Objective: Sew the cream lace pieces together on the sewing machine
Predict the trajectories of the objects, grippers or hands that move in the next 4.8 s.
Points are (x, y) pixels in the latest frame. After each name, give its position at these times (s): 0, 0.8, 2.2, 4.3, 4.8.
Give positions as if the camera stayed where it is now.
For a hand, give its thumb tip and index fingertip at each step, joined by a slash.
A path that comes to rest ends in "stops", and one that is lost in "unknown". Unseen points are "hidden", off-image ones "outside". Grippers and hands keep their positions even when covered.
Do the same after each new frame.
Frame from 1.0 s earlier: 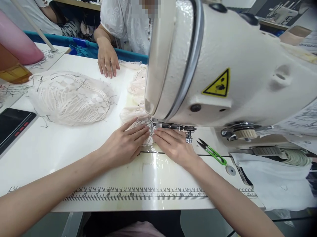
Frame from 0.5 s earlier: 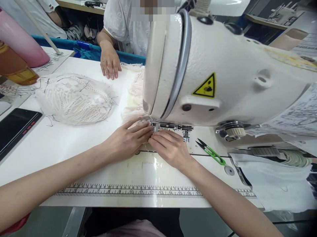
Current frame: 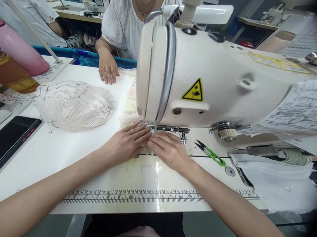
cream lace piece: (136, 126) (136, 124) (133, 121) (130, 111) (131, 112)
left hand: (143, 142)/(152, 135) (145, 141)/(152, 133) (145, 141)/(150, 133) (150, 134)/(146, 127) (149, 135)/(146, 127)
right hand: (156, 142)/(149, 144) (160, 137)/(153, 138) (152, 142)/(150, 134) unknown

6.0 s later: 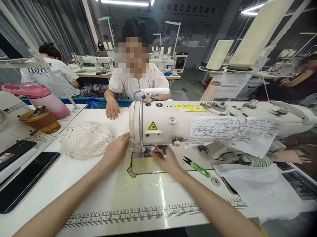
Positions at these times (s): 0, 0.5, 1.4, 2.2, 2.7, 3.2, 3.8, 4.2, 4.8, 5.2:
cream lace piece: (130, 141) (130, 131) stops
cream lace piece: (89, 140) (91, 138) (142, 180) (140, 173) (138, 170) (137, 160) (141, 159) (142, 159) (141, 164) (141, 164)
left hand: (128, 141)/(130, 141) (100, 142)/(101, 140) (142, 169)/(146, 161) (141, 160)/(146, 153) (140, 159)/(146, 152) (127, 178)/(133, 174) (135, 162)/(142, 163) (136, 164)/(144, 160) (137, 166)/(146, 154) (139, 165)/(146, 154)
right hand: (152, 152)/(153, 155) (152, 152)/(155, 156) (154, 161)/(147, 162) (155, 160)/(148, 157) (154, 159)/(148, 156) (156, 165)/(147, 164) (150, 164)/(147, 159) (150, 162)/(145, 163) stops

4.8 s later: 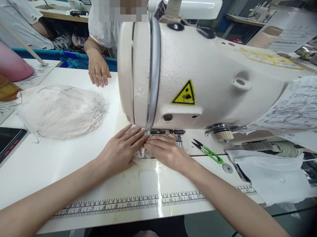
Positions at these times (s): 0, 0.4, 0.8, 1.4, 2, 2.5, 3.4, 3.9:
cream lace piece: (140, 146) (141, 146) (143, 145) (139, 137) (137, 135) (135, 134) (136, 132) (136, 131)
left hand: (136, 150)/(148, 136) (138, 149)/(148, 135) (142, 149)/(148, 135) (134, 146)/(145, 140) (133, 149)/(142, 137) (139, 150)/(143, 135) (143, 148)/(147, 135) (137, 145)/(144, 141)
right hand: (151, 146)/(143, 147) (152, 145)/(145, 146) (156, 142)/(150, 143) (154, 144)/(145, 143) (150, 145)/(145, 146) (155, 143)/(148, 143) (155, 139)/(150, 136) (156, 141)/(148, 140)

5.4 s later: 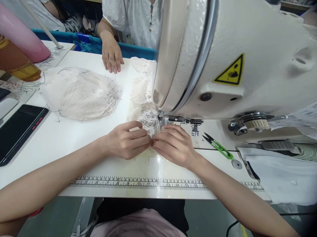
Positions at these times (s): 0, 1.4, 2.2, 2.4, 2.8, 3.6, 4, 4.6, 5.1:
cream lace piece: (148, 125) (150, 130) (153, 128) (152, 128) (151, 123) (147, 118) (147, 117) (145, 113) (143, 111)
left hand: (151, 140)/(146, 144) (148, 140)/(158, 125) (150, 138)/(160, 125) (150, 138)/(161, 125) (153, 138)/(162, 126) (151, 132)/(153, 129) (151, 130)/(154, 125) (150, 131)/(158, 124) (151, 132)/(159, 124)
right hand: (157, 143)/(155, 145) (156, 141)/(153, 143) (168, 136)/(160, 139) (169, 134)/(163, 138) (172, 130)/(168, 132) (162, 135)/(156, 135) (164, 133)/(157, 133) (165, 129)/(159, 128) (166, 123)/(163, 124)

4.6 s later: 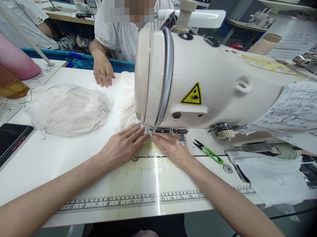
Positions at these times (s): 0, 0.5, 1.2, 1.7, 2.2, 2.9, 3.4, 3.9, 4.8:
cream lace piece: (135, 125) (133, 123) (133, 123) (131, 121) (131, 120) (128, 119) stops
cream lace piece: (68, 110) (68, 110) (68, 110) (68, 110) (68, 110) (56, 108) (61, 115) (90, 131) (138, 160)
left hand: (141, 143)/(148, 135) (142, 143)/(150, 134) (140, 142)/(149, 134) (143, 142)/(149, 133) (144, 142)/(148, 132) (94, 116)/(98, 116) (64, 103)/(71, 106) unknown
right hand: (156, 139)/(150, 138) (156, 134)/(153, 135) (153, 142)/(151, 135) (152, 142)/(150, 134) (154, 140)/(152, 133) (160, 141)/(156, 136) (158, 138)/(156, 134) (161, 132)/(159, 130) (161, 139)/(150, 133)

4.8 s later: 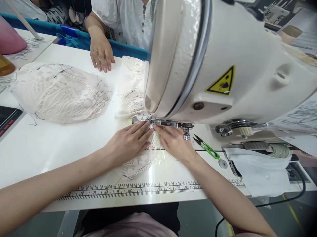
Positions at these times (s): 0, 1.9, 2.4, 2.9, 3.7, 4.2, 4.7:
cream lace piece: (139, 151) (143, 135) (145, 134) (143, 135) (145, 133) (147, 133) (143, 130)
left hand: (150, 142)/(153, 130) (128, 153)/(132, 150) (153, 156)/(141, 149) (143, 143)/(144, 146) (142, 146)/(152, 139) (144, 145)/(155, 138) (138, 143)/(150, 140)
right hand: (162, 132)/(152, 126) (155, 151)/(152, 142) (156, 146)/(153, 143) (153, 146)/(152, 142) (158, 143)/(152, 144) (159, 142)/(155, 141) (155, 144)/(151, 143)

